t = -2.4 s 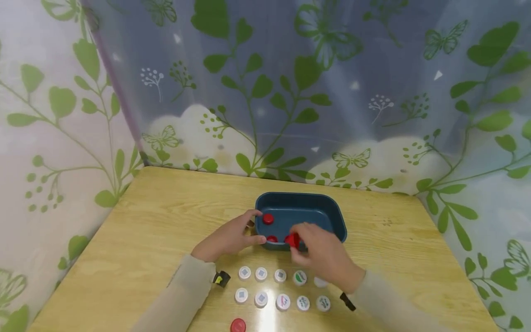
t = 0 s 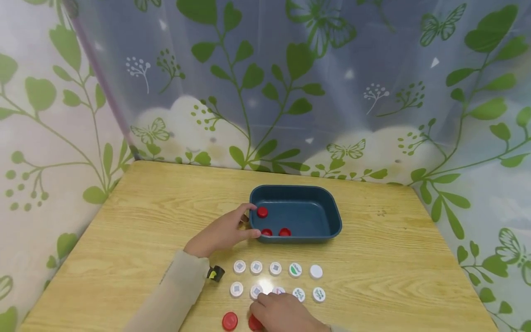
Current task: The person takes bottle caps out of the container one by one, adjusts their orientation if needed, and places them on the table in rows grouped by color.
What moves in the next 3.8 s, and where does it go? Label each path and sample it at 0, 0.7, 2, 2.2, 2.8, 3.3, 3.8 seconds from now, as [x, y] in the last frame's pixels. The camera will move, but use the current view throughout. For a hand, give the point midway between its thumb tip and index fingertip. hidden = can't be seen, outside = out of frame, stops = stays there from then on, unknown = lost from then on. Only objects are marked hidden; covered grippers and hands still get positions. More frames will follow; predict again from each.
right hand: [252, 320] [278, 226] [283, 234] [283, 234] [283, 234] [283, 233] [283, 227]

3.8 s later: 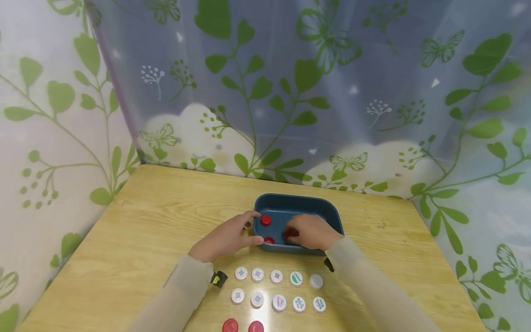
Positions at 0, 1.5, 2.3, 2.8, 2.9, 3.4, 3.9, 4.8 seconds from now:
red bottle cap: [290, 234] [282, 330] [278, 329] stops
right hand: [286, 234] [273, 331] [270, 329] [272, 325] [276, 316] [295, 222] [271, 221] [273, 227]

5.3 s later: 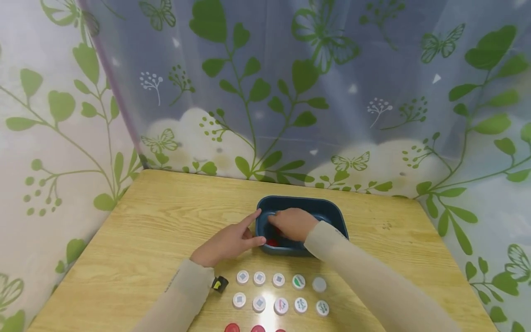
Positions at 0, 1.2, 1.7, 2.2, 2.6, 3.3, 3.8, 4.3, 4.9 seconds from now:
right hand: [276, 225] [297, 326] [291, 326] outside [281, 330] [293, 301] [281, 227] [278, 238] [275, 240]

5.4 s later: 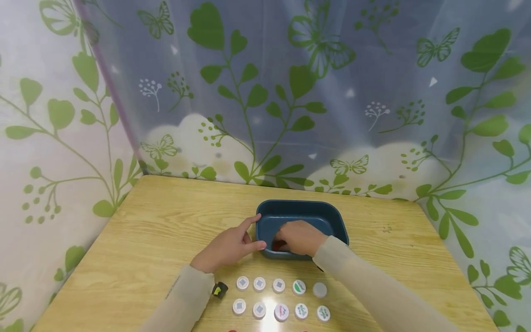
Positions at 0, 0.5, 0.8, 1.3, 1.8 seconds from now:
red bottle cap: [278, 244] [290, 239] [304, 227] [321, 276] outside
right hand: [276, 246] [288, 239] [302, 229] [326, 288] [327, 326]

